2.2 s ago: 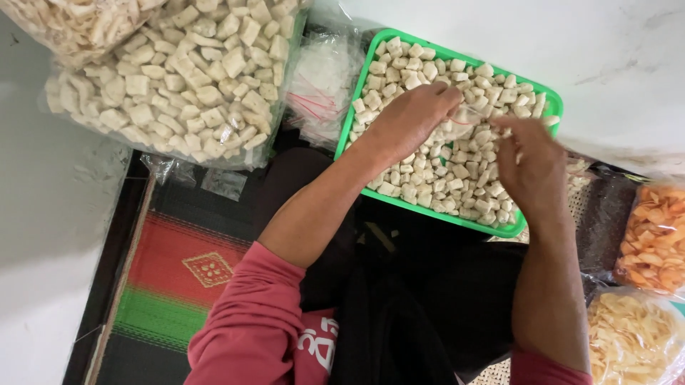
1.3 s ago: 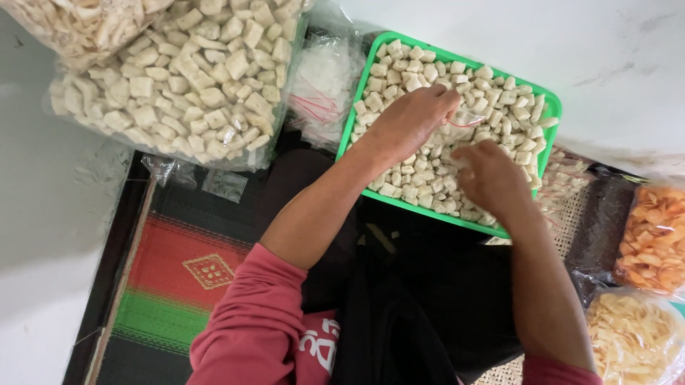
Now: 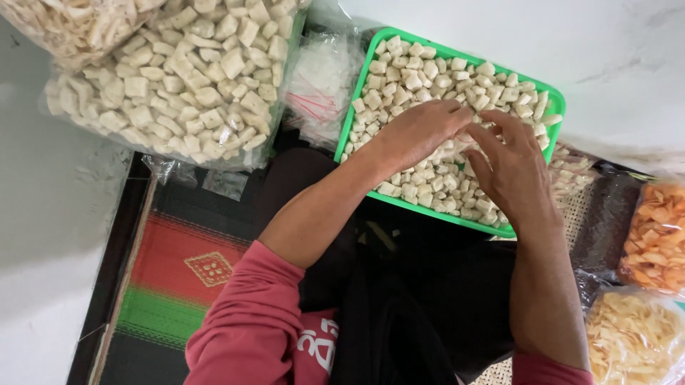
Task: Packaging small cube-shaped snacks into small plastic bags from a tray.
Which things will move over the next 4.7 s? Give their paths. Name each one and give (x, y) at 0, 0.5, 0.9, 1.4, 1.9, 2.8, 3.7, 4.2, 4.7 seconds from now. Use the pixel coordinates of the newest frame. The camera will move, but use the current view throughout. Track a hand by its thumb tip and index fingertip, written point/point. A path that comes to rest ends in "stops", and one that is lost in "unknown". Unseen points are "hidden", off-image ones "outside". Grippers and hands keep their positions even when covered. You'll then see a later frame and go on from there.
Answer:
small clear zip bag with red seal: (455, 145) (453, 129) (451, 115) (446, 116) (447, 118) (446, 143) (452, 144) (453, 151) (475, 170)
left hand: (449, 139)/(455, 135) (442, 128)/(446, 128) (426, 114)/(434, 114) (421, 113)/(429, 116) (418, 110)/(432, 116) (439, 131)/(445, 137) (437, 137)/(441, 140) (457, 153)/(456, 134) (479, 155)/(465, 153)
right hand: (467, 148)/(467, 130) (499, 128)/(480, 113) (448, 159)/(452, 146) (456, 145)/(460, 152) (449, 151)/(450, 146) (453, 134)/(459, 131) (458, 149)/(464, 137) (459, 149)/(465, 144) (489, 159)/(488, 156)

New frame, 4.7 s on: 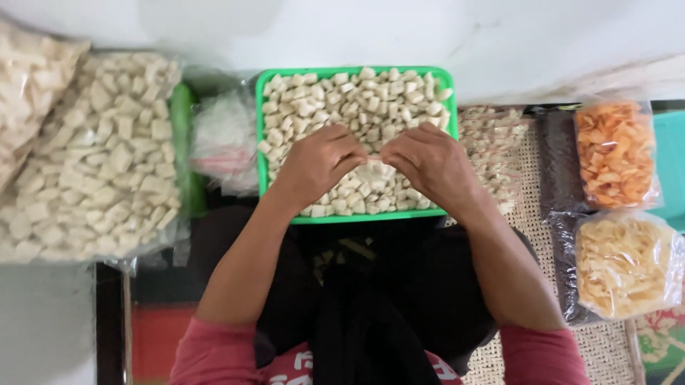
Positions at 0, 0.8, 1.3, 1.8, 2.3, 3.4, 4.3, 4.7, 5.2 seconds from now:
small clear zip bag with red seal: (375, 170) (531, 155) (515, 150) hidden hidden hidden hidden hidden hidden
small clear zip bag with red seal: hidden hidden hidden hidden hidden hidden hidden (211, 135) (292, 160)
left hand: (370, 156)/(361, 158) (341, 171)/(348, 152) (346, 179)/(354, 156) (363, 196)/(372, 187) (367, 196)/(385, 190) (364, 188)/(377, 189) (371, 191)/(385, 184) (374, 194)/(386, 182) (290, 140)/(250, 76)
right hand: (382, 156)/(380, 154) (548, 151)/(546, 150) (532, 153)/(523, 143) (470, 113)/(471, 119) (231, 155)/(231, 144) (209, 165)/(214, 148) (216, 138)/(226, 146) (209, 120)/(212, 129) (301, 141)/(292, 145)

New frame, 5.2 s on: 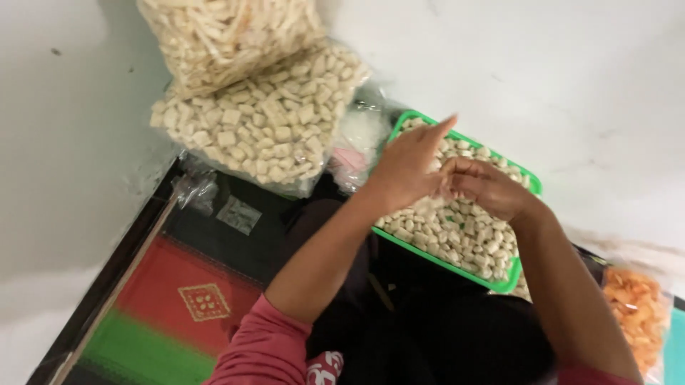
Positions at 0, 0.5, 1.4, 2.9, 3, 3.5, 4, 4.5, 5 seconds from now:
small clear zip bag with red seal: (439, 189) (453, 199) (480, 216) (466, 192) (460, 190) (464, 196) (471, 201) (467, 198) (477, 207)
left hand: (452, 174)/(463, 119) (464, 194)/(460, 188) (483, 217)/(466, 203) (457, 184)/(445, 182) (451, 183)/(440, 180) (454, 188)/(444, 187) (461, 190)/(453, 190) (455, 186)/(449, 186) (455, 197)/(456, 200)
right hand: (448, 179)/(437, 178) (477, 189)/(466, 192) (500, 217)/(498, 202) (490, 273)/(505, 232) (481, 272)/(494, 227) (482, 235)/(478, 216) (500, 238)/(503, 220) (453, 231)/(452, 218) (492, 208)/(496, 196)

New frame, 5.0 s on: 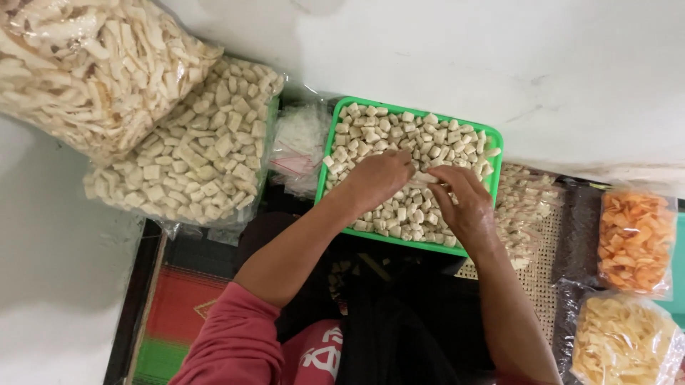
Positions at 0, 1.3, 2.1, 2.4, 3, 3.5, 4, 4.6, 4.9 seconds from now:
small clear zip bag with red seal: (417, 183) (407, 154) (418, 168) (422, 178) (424, 172) (421, 176) (418, 175) (424, 175) (424, 184)
pinch of pale cube snacks: hidden hidden hidden hidden hidden hidden hidden (456, 162) (437, 168)
left hand: (397, 175)/(399, 178) (396, 150)/(388, 153) (406, 156)/(396, 160) (419, 163)/(411, 170) (409, 168)/(405, 169) (406, 167)/(402, 169) (404, 165)/(399, 170) (405, 171)/(403, 171) (412, 176)/(407, 178)
right hand: (430, 181)/(430, 169) (413, 194)/(408, 183) (442, 170)/(448, 160) (430, 170)/(436, 163) (467, 166)/(462, 156) (471, 186)/(472, 171) (467, 190)/(461, 178) (462, 173)/(464, 164) (437, 178)/(448, 169)

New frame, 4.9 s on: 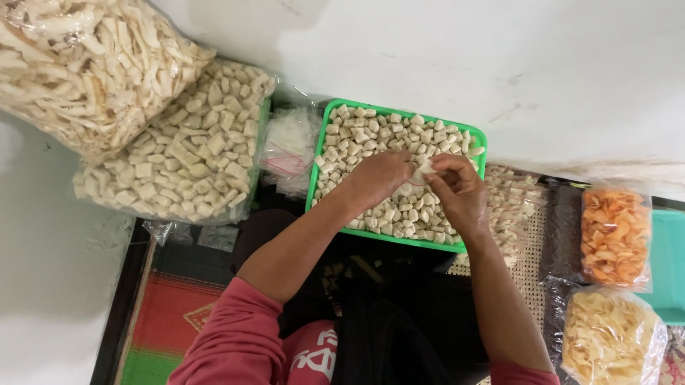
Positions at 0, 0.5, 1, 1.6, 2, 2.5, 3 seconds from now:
small clear zip bag with red seal: (413, 182) (409, 182) (408, 185) (407, 189) (406, 191) (404, 187) (404, 194)
pinch of pale cube snacks: (425, 166) (422, 169) (416, 178) (414, 183) (414, 186) hidden hidden
left hand: (401, 175)/(397, 178) (404, 175)/(396, 176) (406, 176)/(395, 179) (402, 176)/(393, 183) (404, 179)/(394, 187) (415, 173)/(408, 178) (403, 175)/(395, 181)
right hand: (425, 175)/(436, 167) (423, 177)/(431, 168) (424, 183)/(425, 171) (420, 189)/(423, 182) (419, 193)/(420, 184) (422, 189)/(424, 174) (420, 189)/(415, 182)

